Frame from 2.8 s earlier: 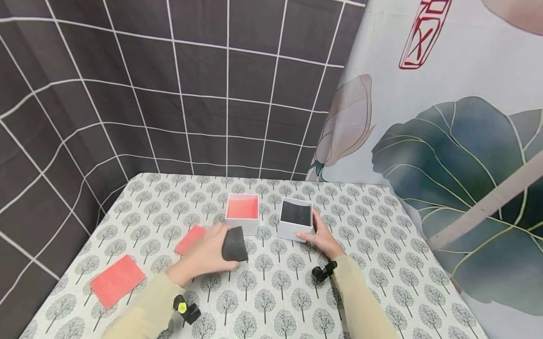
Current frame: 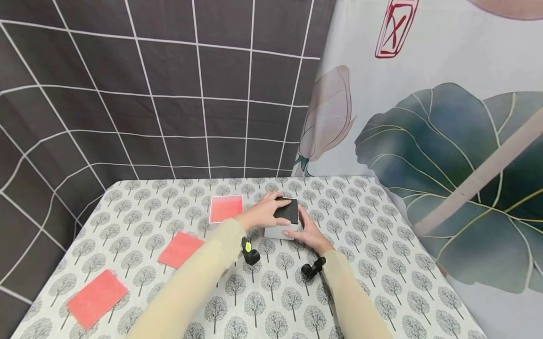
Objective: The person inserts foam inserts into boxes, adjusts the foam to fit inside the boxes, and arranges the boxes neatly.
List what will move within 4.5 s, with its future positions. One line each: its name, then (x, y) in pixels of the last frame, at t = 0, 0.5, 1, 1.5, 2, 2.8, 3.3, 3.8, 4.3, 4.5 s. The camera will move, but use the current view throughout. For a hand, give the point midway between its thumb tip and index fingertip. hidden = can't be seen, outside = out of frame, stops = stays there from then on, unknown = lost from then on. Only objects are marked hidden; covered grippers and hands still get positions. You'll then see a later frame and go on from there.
left hand: (294, 211) (293, 208) (294, 215) (294, 214) (287, 225) (245, 243) (197, 244) (189, 250) (190, 247) (189, 244)
right hand: (290, 217) (291, 217) (291, 217) (292, 216) (292, 216) (294, 219) (255, 228) (242, 223) (238, 215) (237, 213)

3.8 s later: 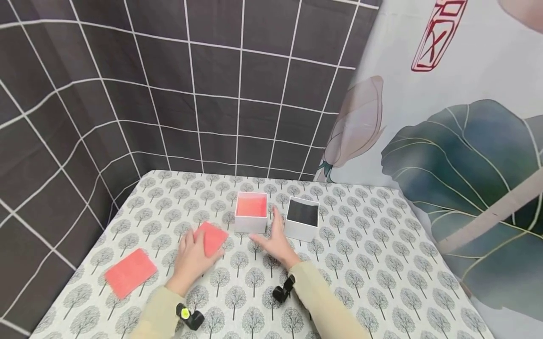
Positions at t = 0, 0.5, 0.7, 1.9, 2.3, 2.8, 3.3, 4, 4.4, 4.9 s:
red foam sheet: (211, 238) (214, 237) (212, 234) (228, 198) (244, 200) (250, 204) stops
left hand: (213, 240) (215, 237) (215, 234) (231, 199) (247, 202) (253, 206) (254, 207) (254, 205) (256, 208) (239, 199)
right hand: (265, 219) (262, 212) (261, 210) (258, 212) stops

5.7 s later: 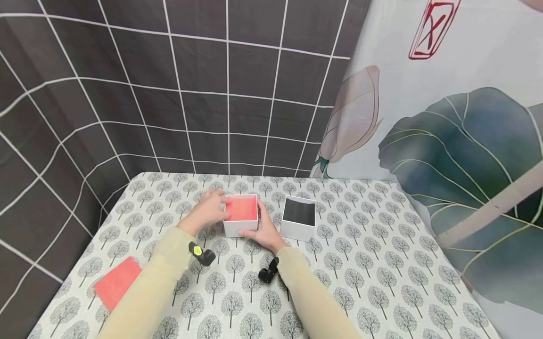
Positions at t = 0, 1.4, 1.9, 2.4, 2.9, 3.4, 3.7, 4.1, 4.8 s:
red foam sheet: (116, 282) (116, 282) (116, 282) (116, 282) (133, 276) (131, 278) (133, 279) (138, 271) (154, 257)
left hand: (233, 208) (208, 222) (187, 239) (166, 262) (152, 270) (147, 273) (147, 271) (152, 265) (170, 251)

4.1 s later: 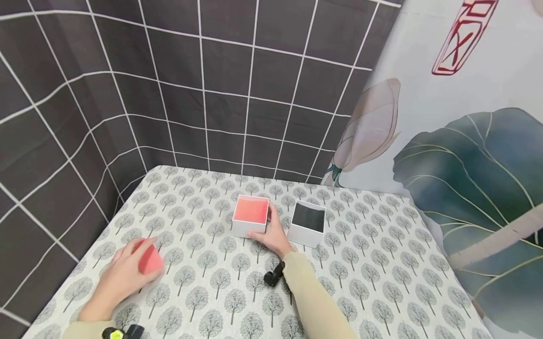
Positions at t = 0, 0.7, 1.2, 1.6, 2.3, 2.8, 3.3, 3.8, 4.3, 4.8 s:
red foam sheet: (149, 258) (166, 246) (190, 238) (212, 230) (230, 220) (245, 212) (256, 209) (261, 209) (260, 205) (255, 208)
left hand: (162, 254) (180, 242) (204, 235) (225, 230) (241, 223) (255, 216) (264, 213) (267, 212) (268, 206) (254, 208)

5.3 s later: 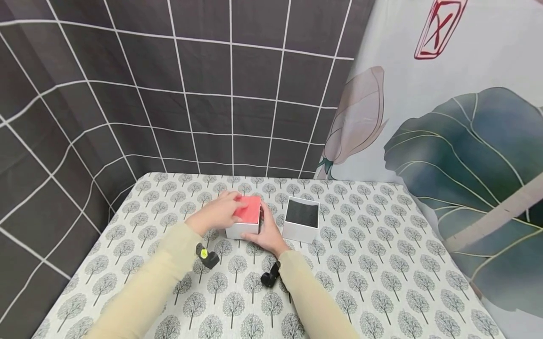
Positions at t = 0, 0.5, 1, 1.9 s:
left hand: (247, 212) (253, 212) (261, 213) (256, 210)

